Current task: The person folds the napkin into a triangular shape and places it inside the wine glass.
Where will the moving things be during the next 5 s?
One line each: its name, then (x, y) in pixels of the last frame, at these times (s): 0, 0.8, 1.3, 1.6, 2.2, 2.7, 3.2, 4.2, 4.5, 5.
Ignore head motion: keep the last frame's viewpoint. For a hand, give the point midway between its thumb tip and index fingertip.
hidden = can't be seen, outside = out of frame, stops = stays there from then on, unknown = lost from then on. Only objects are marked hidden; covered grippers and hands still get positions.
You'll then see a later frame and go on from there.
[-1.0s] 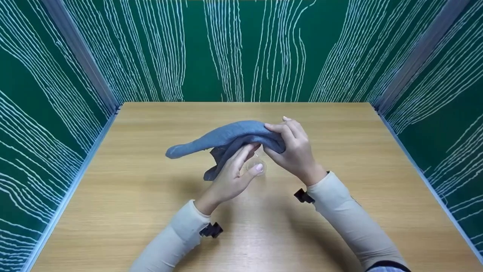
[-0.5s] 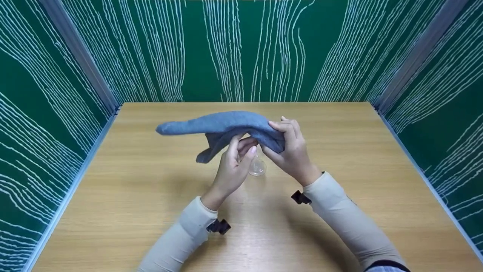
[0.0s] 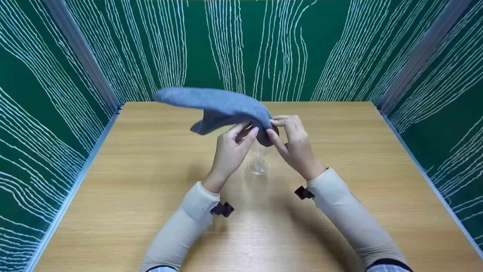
blue cloth napkin: (228, 107) (235, 91) (235, 94) (235, 95) (237, 99) (239, 103) (237, 107) (241, 101) (241, 104) (242, 106)
left hand: (266, 122) (273, 109) (273, 113) (272, 114) (269, 118) (266, 126) (264, 122) (265, 119) (264, 124) (264, 127)
right hand: (279, 124) (285, 107) (281, 113) (281, 114) (279, 123) (280, 130) (273, 120) (277, 120) (276, 124) (276, 126)

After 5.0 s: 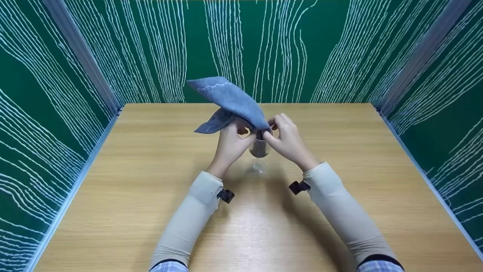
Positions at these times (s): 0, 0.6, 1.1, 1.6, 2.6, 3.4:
blue cloth napkin: (241, 108) (244, 108) (262, 125) (262, 131) stops
left hand: (263, 128) (263, 127) (256, 130) (255, 134) (251, 129) (242, 128)
right hand: (276, 127) (274, 115) (287, 117) (292, 131) (289, 132) (292, 136)

